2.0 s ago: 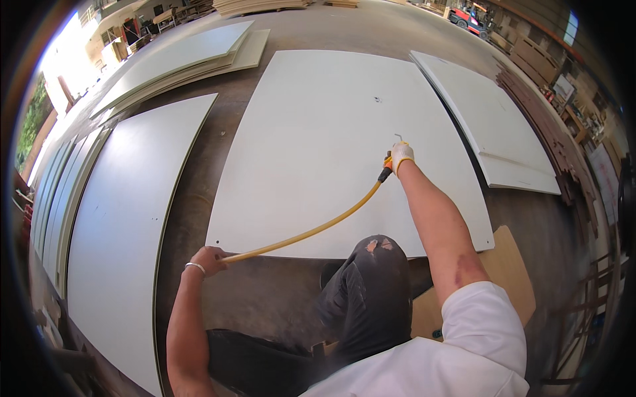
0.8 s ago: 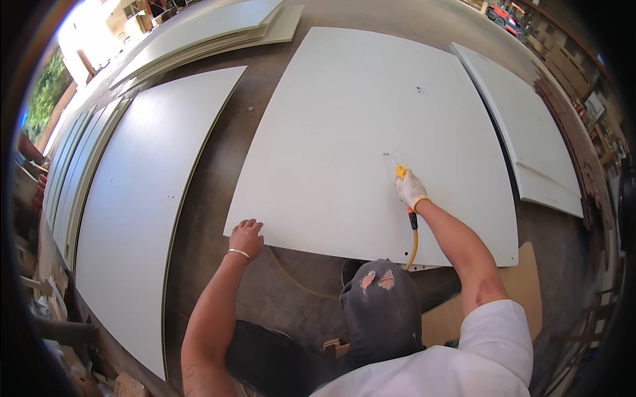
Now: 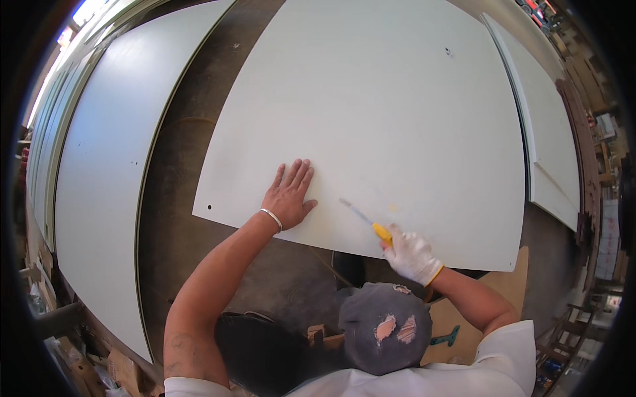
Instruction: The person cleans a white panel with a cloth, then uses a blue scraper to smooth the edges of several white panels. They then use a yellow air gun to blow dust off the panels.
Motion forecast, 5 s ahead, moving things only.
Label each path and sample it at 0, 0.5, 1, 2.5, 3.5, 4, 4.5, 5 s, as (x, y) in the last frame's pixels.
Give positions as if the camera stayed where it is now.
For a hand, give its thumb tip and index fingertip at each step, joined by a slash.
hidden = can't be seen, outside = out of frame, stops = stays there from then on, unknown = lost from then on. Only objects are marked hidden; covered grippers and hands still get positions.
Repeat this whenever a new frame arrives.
yellow air gun with hose: (383, 233) (448, 242) (456, 261) (300, 98) (345, 23) (371, 7) outside outside
left hand: (310, 196)/(309, 166) (345, 171)/(356, 148) (331, 244)/(345, 225) (161, 48)/(167, 52) outside outside outside outside
right hand: (390, 233)/(399, 221) (455, 238)/(463, 234) (450, 267)/(457, 267) (293, 98)/(307, 101) (343, 22)/(351, 25) (364, 3)/(369, 8) outside outside

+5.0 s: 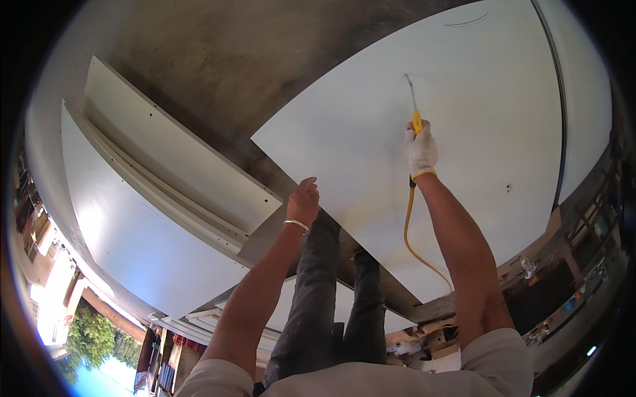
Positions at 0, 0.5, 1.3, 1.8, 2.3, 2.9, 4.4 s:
yellow air gun with hose: (416, 122) (468, 92) (398, 180) (434, 243) (412, 212) (398, 204) (476, 199)
left hand: (315, 189)/(315, 178) (334, 147)/(346, 123) (319, 172)/(326, 140) (324, 182)/(332, 152) (351, 205)/(363, 180) (350, 201)/(358, 174) (353, 143)/(374, 122)
right hand: (402, 130)/(410, 127) (462, 95)/(469, 101) (394, 182)/(402, 179) (427, 242)/(433, 241) (410, 219)/(415, 219) (395, 210)/(399, 208) (470, 196)/(470, 199)

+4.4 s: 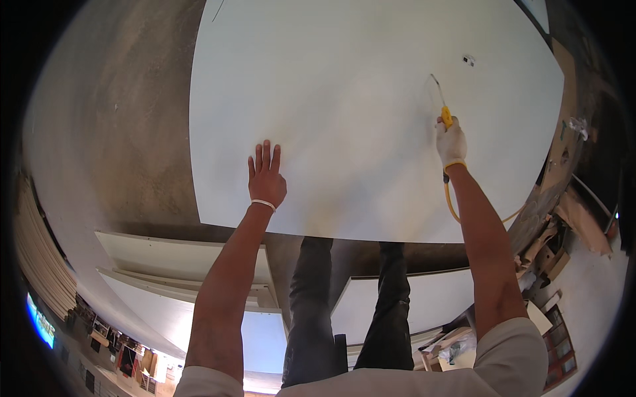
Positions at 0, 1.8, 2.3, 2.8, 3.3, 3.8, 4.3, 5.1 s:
yellow air gun with hose: (446, 117) (462, 33) outside outside outside outside outside (404, 17)
left hand: (276, 175)/(275, 144) (327, 26)/(310, 5) (336, 35)/(317, 14) (340, 39)/(318, 15) (343, 41)/(321, 17) (354, 42)/(331, 23) (361, 44)/(338, 25) (352, 43)/(326, 20)
right hand: (436, 120)/(442, 121) (461, 41)/(456, 43) outside outside outside outside outside (402, 20)/(407, 22)

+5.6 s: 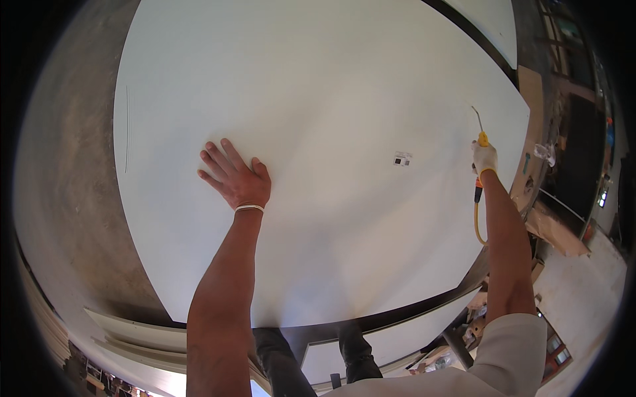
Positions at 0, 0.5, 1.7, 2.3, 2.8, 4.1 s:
yellow air gun with hose: (483, 140) (463, 85) (338, 107) (346, 199) (222, 195) (293, 270)
left hand: (251, 159)/(221, 140) (245, 158)/(216, 137) (258, 162)/(224, 144) (268, 153)/(234, 135) (199, 254)/(163, 240) (198, 231)/(144, 206)
right hand: (473, 139)/(471, 144) (453, 88)/(452, 98) (327, 120)/(335, 121) (333, 204)/(341, 203) (218, 212)/(230, 207) (289, 272)/(296, 269)

